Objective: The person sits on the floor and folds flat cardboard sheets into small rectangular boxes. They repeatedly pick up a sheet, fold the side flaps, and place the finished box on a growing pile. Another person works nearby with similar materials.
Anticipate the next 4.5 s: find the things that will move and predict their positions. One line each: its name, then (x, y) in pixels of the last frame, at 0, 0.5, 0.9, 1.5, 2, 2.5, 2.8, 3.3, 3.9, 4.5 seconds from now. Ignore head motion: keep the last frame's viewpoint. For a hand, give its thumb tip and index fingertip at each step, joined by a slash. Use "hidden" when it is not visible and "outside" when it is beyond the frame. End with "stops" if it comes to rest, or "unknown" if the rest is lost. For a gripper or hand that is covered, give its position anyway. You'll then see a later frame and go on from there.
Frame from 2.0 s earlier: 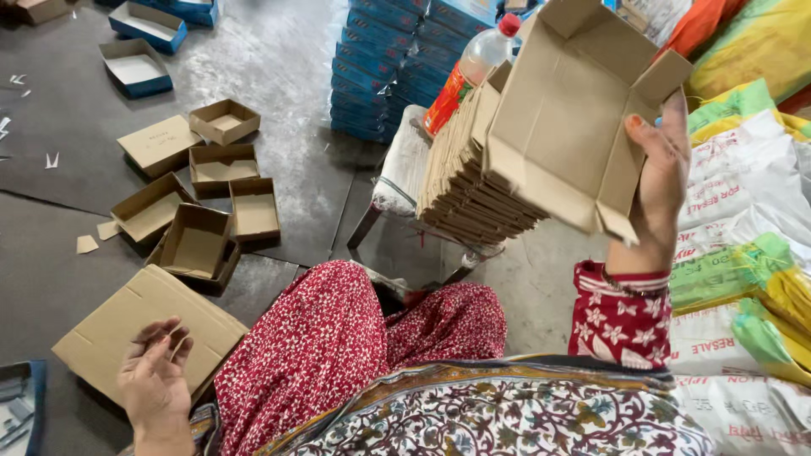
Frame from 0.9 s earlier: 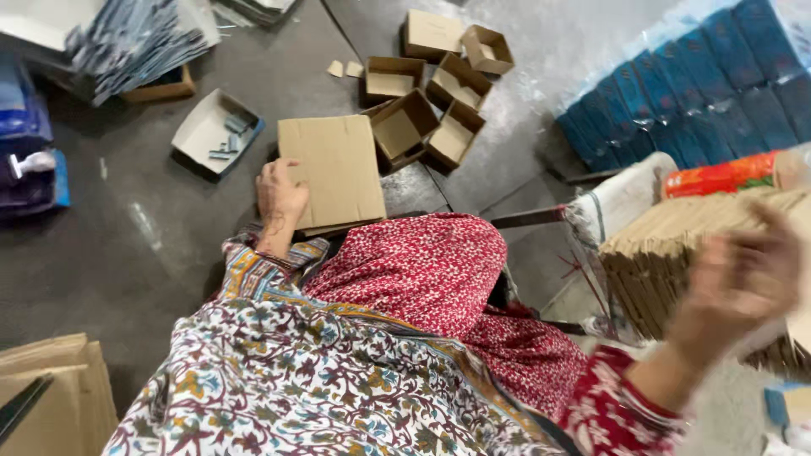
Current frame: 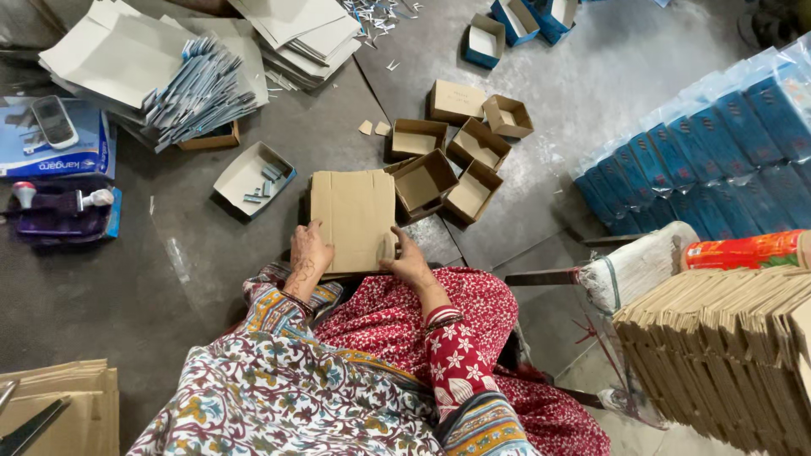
brown cardboard box blanks: (354, 220) (385, 201) (433, 194) (355, 211) (352, 214) (380, 248) (373, 234) (371, 240) (366, 242) (366, 229)
left hand: (333, 242)/(320, 214) (349, 227)/(350, 193) (394, 246)/(397, 203) (341, 180)/(341, 155) (345, 181)/(353, 157) (370, 208)/(380, 189) (361, 197)/(367, 179) (365, 200)/(367, 186) (359, 202)/(362, 188) (359, 185)/(360, 169)
right hand: (383, 262)/(393, 223) (412, 237)/(415, 216) (429, 221)/(436, 206) (397, 241)/(398, 226) (412, 222)/(421, 178) (422, 218)/(426, 186) (417, 215)/(418, 192) (414, 220)/(415, 195) (404, 223)/(412, 197) (408, 215)/(407, 200)

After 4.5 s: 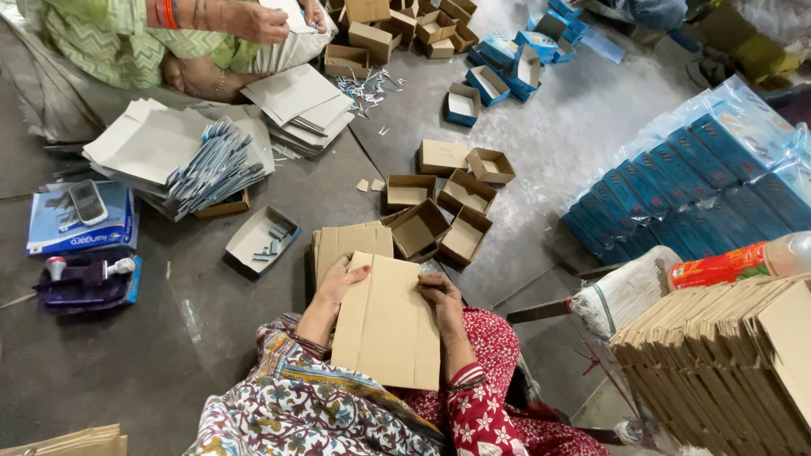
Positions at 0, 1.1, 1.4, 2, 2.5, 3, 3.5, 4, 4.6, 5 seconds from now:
brown cardboard box blanks: (388, 319) (405, 230) (370, 219) (384, 301) (388, 314) (391, 319) (398, 324) (393, 321) (394, 324) (400, 333)
left hand: (373, 267)/(373, 251) (391, 281)/(384, 250) (331, 238)/(336, 233) (353, 272)/(357, 269) (368, 267)/(374, 264) (372, 269)/(371, 252) (378, 284)/(372, 276) (366, 273)/(361, 244) (367, 284)/(380, 267) (384, 280)/(405, 274)
right hand: (421, 289)/(419, 275) (432, 276)/(438, 263) (412, 288)/(411, 267) (432, 281)/(429, 257) (430, 283)/(433, 260) (433, 285)/(435, 275) (435, 288)/(436, 274) (430, 293)/(432, 271) (426, 291)/(425, 275) (419, 303)/(405, 283)

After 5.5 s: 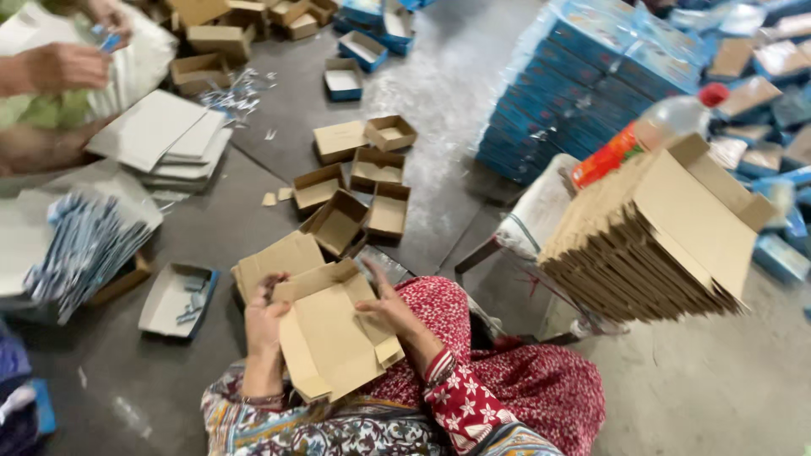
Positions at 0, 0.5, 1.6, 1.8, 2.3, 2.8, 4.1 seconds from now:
brown cardboard box blanks: (333, 329) (578, 242) (676, 209) (676, 209) (676, 209) hidden hidden
brown cardboard box blanks: (274, 263) (274, 263) (274, 263) (274, 263) (274, 263) (268, 270) (267, 280)
left hand: (289, 302)/(283, 268) (288, 281)/(292, 262) (293, 292)/(292, 278) (290, 301)/(283, 286) (276, 300)/(258, 284) (284, 301)/(266, 282) (273, 291)/(247, 276)
right hand: (358, 306)/(363, 256) (634, 290)/(683, 225) (690, 229)/(699, 207) (435, 247)/(431, 228) (320, 291)/(318, 270) (334, 290)/(331, 267) (336, 281)/(335, 252)

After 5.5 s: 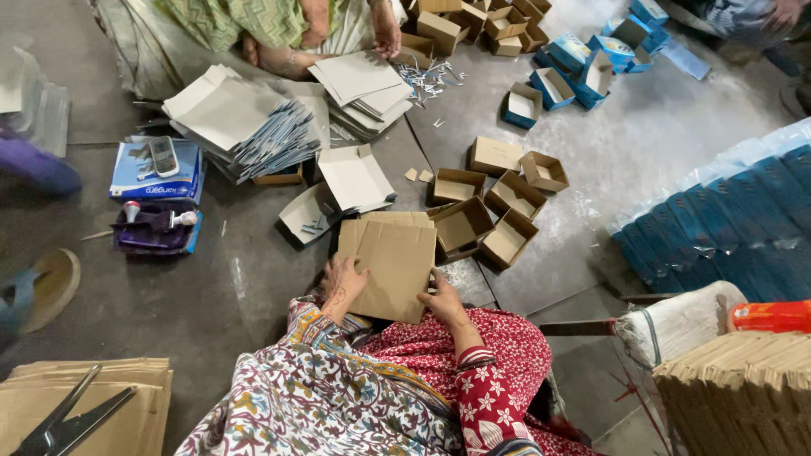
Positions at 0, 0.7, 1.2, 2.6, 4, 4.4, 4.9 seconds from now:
brown cardboard box blanks: (390, 270) (412, 242) (413, 249) (471, 268) (422, 303) (430, 318) (473, 253)
left hand: (372, 268)/(357, 249) (378, 242)/(376, 227) (378, 243)/(377, 230) (439, 284)/(451, 241) (409, 255)/(410, 239) (411, 265)/(407, 264) (411, 261)/(418, 236)
right hand: (418, 295)/(429, 265) (433, 281)/(455, 249) (438, 278)/(446, 256) (462, 270)/(479, 252) (465, 287)/(470, 277) (469, 286)/(474, 280) (492, 281)/(493, 276)

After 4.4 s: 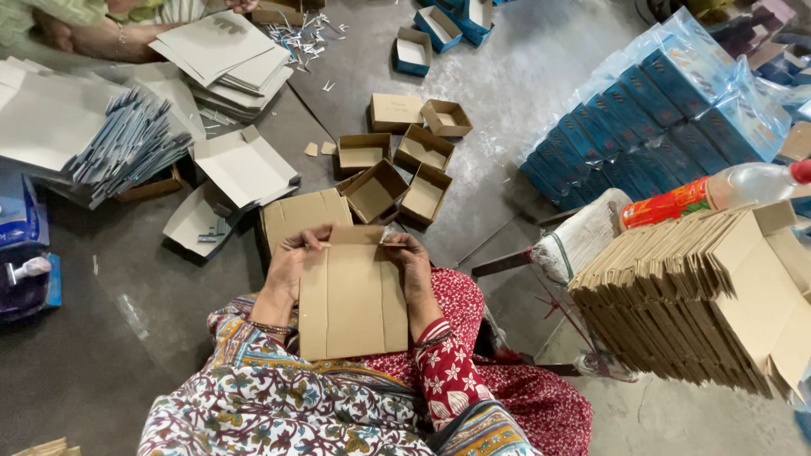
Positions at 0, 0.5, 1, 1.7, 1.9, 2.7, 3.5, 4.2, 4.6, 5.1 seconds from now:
brown cardboard box blanks: (352, 294) (382, 217) (315, 223) (344, 294) (345, 292) (351, 289) (350, 302) (403, 290) outside (762, 301)
left hand: (324, 245)/(317, 246) (320, 243)/(323, 214) (280, 225)/(271, 209) (324, 252)/(327, 250) (321, 246)/(320, 227) (325, 232)/(328, 219) (328, 262)/(342, 248) (297, 234)/(310, 209) (294, 237)/(305, 224) (314, 241)/(320, 231)
right hand: (390, 250)/(393, 242) (411, 239)/(411, 233) (373, 259)/(365, 241) (379, 262)/(380, 237) (383, 254)/(382, 247) (389, 255)/(388, 250) (382, 260)/(371, 256) (443, 301)/(470, 252) outside (766, 323)/(791, 316)

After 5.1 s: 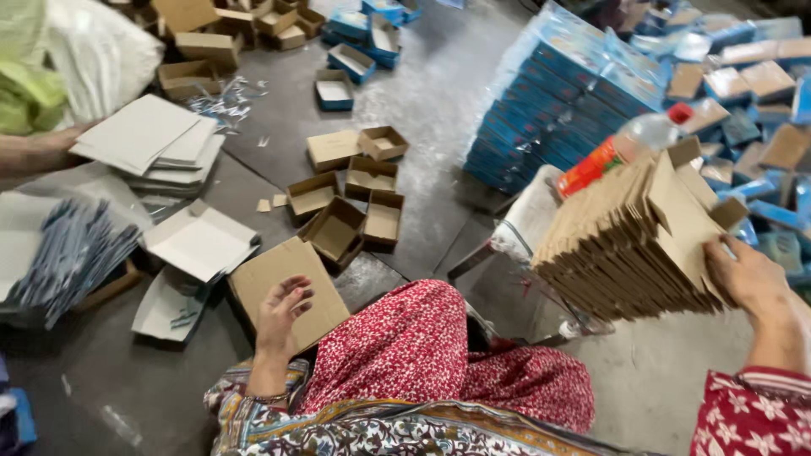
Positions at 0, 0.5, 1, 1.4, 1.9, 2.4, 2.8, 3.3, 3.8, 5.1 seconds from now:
brown cardboard box blanks: (694, 222) (673, 210) stops
brown cardboard box blanks: (289, 294) (289, 294) (289, 294) (295, 279) (308, 271) (358, 248) (323, 301) (335, 313) (343, 317) (346, 245)
left hand: (299, 286)/(302, 275) (292, 305)/(284, 290) (291, 313)/(268, 296) (280, 300)/(247, 276) (291, 297)/(282, 269) (336, 291)/(323, 252) (299, 292)/(295, 269) (319, 304)/(321, 271) (315, 281)/(312, 262) (342, 291)/(325, 263)
right hand: (703, 238)/(720, 227) (644, 235)/(647, 210) (329, 307)/(328, 279) (348, 294)/(349, 258) (351, 282)/(345, 267) (367, 267)/(366, 248) (370, 292)/(363, 277) (373, 272)/(360, 259) (375, 275)/(370, 253) (386, 263)/(380, 255)

